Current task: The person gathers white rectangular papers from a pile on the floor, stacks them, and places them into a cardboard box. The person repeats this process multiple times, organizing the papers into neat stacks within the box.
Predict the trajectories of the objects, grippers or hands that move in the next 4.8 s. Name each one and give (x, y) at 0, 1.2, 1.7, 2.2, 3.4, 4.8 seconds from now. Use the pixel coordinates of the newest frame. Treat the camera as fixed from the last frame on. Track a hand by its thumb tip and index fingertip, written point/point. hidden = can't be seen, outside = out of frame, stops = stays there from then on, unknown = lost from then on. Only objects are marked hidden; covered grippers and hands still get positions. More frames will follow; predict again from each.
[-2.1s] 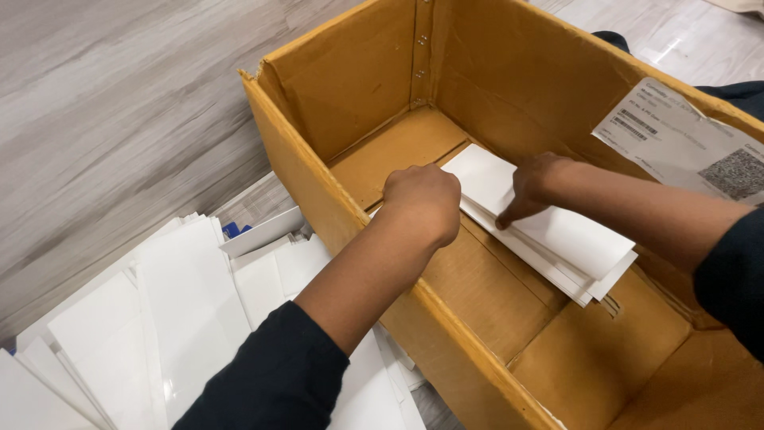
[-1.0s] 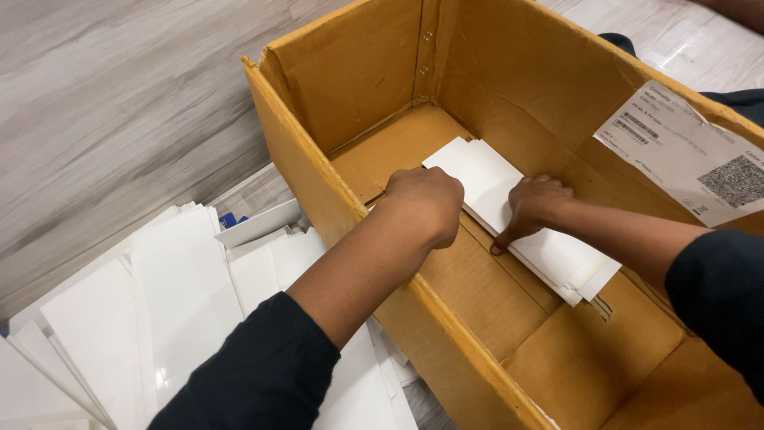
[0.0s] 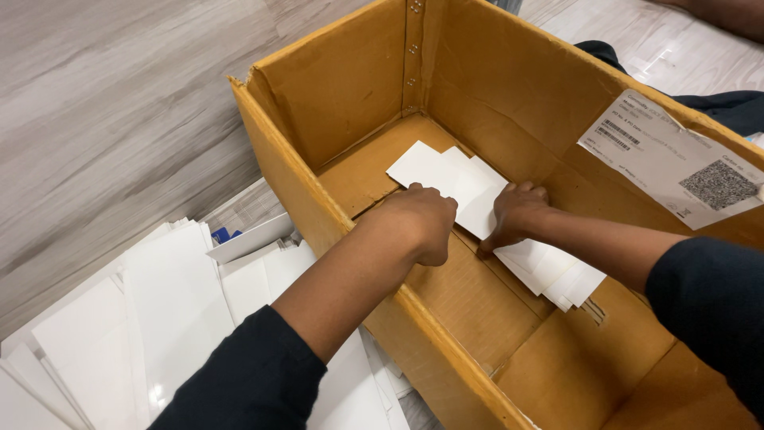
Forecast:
stack of white rectangular papers: (497, 225) (505, 222) (503, 230) (506, 234) (510, 227) (493, 274)
left hand: (420, 247)/(435, 226) (419, 248)/(424, 243) (412, 241)/(419, 229) (411, 243)/(420, 234) (409, 244)/(418, 240) outside
right hand: (480, 260)/(519, 196) (498, 273)/(535, 236) (431, 216)/(411, 151) (442, 213)/(434, 158) (489, 253)/(473, 159) outside

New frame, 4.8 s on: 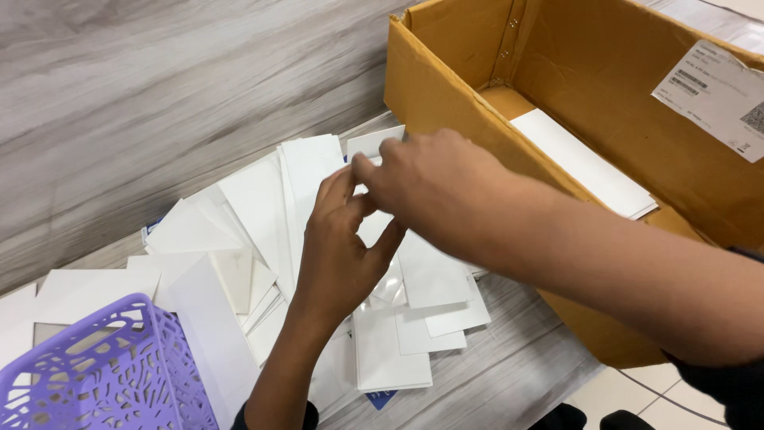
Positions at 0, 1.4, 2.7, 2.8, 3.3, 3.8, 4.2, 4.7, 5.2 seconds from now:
stack of white rectangular papers: hidden (363, 268) (328, 284) (321, 284) (301, 276) (301, 279) (303, 272) (322, 278) (315, 279)
left hand: (405, 225)/(395, 202) (342, 275)/(326, 249) (279, 269)/(281, 262) (288, 272)/(292, 259) (282, 283)/(266, 254) (283, 286)/(264, 257) (288, 283)/(266, 256) (305, 280)/(285, 258) (310, 277)/(286, 256)
right hand: (403, 202)/(367, 160) (378, 255)/(378, 228) (394, 336)/(354, 330) (346, 338)/(319, 327) (348, 296)/(362, 256) (360, 293)/(402, 227) (392, 263)/(404, 247) (435, 253)/(433, 244) (371, 282)/(378, 255)

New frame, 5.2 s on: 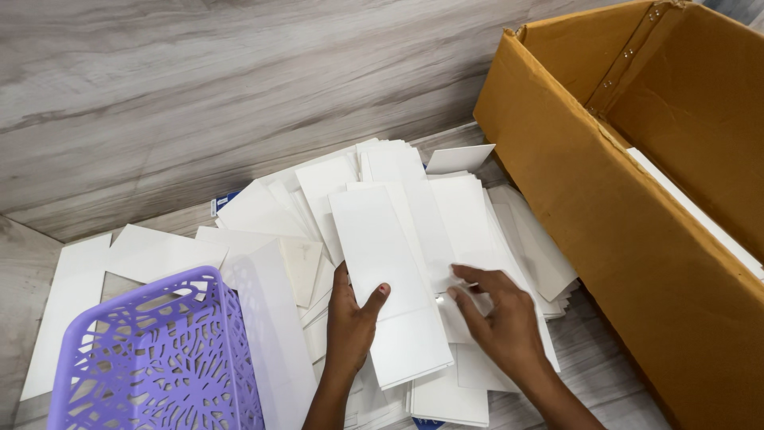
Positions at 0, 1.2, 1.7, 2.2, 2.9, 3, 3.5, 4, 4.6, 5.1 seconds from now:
stack of white rectangular papers: (389, 284) (371, 277) (383, 272) (383, 280) (414, 288) (417, 281) (417, 275) (352, 51) (711, 48) (680, 143)
left hand: (387, 282)/(361, 256) (361, 286)/(340, 253) (380, 280)/(350, 256) (371, 281)/(347, 257) (407, 288)/(377, 259) (413, 289)/(383, 256) (425, 301)/(391, 263) (415, 153)/(379, 121) (725, 61)/(715, 78) (690, 180)/(680, 176)
right hand: (450, 298)/(457, 271) (482, 281)/(481, 258) (441, 312)/(434, 286) (466, 298)/(520, 256) (440, 299)/(446, 269) (437, 301)/(446, 262) (452, 301)/(454, 272) (416, 207)/(548, 42) (730, 108)/outside (688, 175)/(714, 153)

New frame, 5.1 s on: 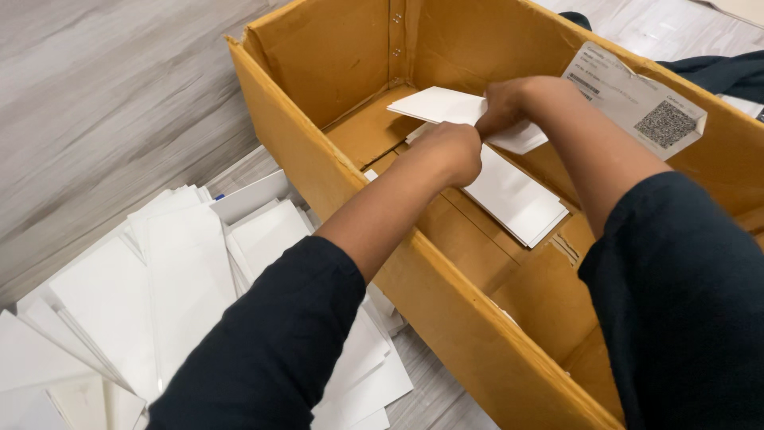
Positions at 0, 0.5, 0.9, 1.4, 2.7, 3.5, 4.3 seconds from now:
stack of white rectangular papers: (466, 115) (492, 175) stops
stack of white rectangular papers: hidden hidden hidden hidden (294, 302) (314, 300) (286, 327)
left hand: (472, 159)/(467, 155) (460, 180)/(458, 176) (468, 98)/(458, 88) (299, 172)/(248, 127) (206, 392)/(192, 372) (195, 391)/(203, 376) (204, 389)/(189, 355)
right hand: (474, 151)/(497, 116) (498, 180)/(501, 131) (467, 90)/(462, 72) unknown

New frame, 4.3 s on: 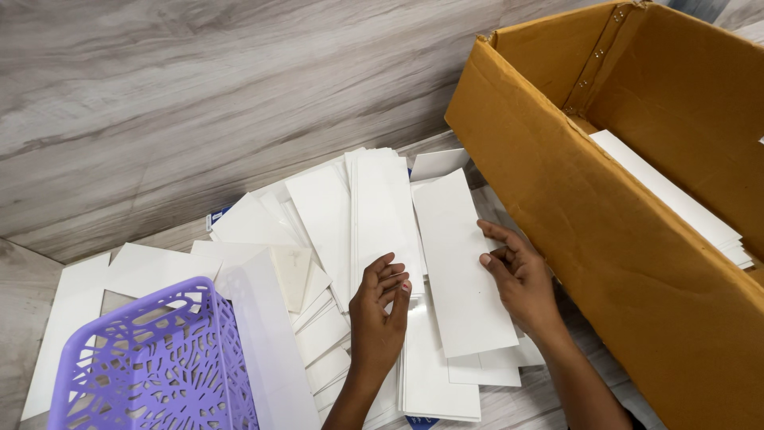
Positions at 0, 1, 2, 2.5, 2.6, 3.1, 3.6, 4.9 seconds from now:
stack of white rectangular papers: (464, 263) (416, 288) (405, 298) (401, 300) (398, 299) (408, 299) (391, 299) (405, 298)
left hand: (407, 281)/(393, 257) (400, 287)/(380, 259) (372, 280)/(358, 263) (390, 288)/(357, 259) (386, 286)/(359, 258) (379, 275)/(365, 261) (382, 282)/(363, 258) (396, 285)/(364, 263)
right hand: (483, 256)/(482, 225) (469, 268)/(497, 236) (444, 288)/(487, 237) (468, 267)/(489, 220) (473, 265)/(488, 222) (436, 286)/(434, 248) (444, 285)/(488, 238) (456, 286)/(448, 266)

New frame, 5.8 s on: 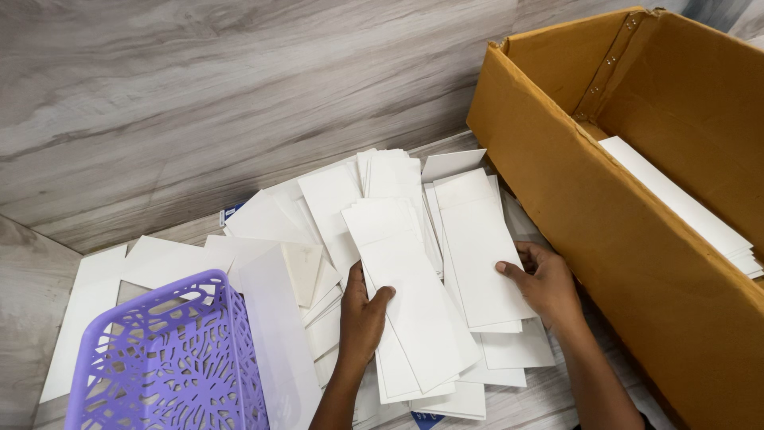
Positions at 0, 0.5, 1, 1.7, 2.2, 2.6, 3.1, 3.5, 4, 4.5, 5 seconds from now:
stack of white rectangular papers: (409, 299) (408, 299) (411, 298) (408, 294) (406, 296) (406, 299) (425, 293) (440, 251) (357, 211) (291, 50) (530, 5)
left hand: (389, 291)/(373, 259) (386, 289)/(373, 258) (399, 286)/(377, 260) (379, 276)/(373, 258) (377, 275)/(372, 258) (377, 277)/(373, 260) (406, 280)/(392, 260) (419, 295)/(409, 265) (372, 271)/(334, 242) (299, 102)/(262, 55) outside
right hand: (495, 266)/(507, 250) (513, 260)/(510, 247) (460, 289)/(490, 255) (489, 272)/(522, 226) (503, 264)/(509, 257) (525, 255)/(519, 254) (441, 300)/(447, 266) (453, 296)/(460, 257) (387, 343)/(446, 229) (346, 219)/(387, 54) (528, 72)/(544, 16)

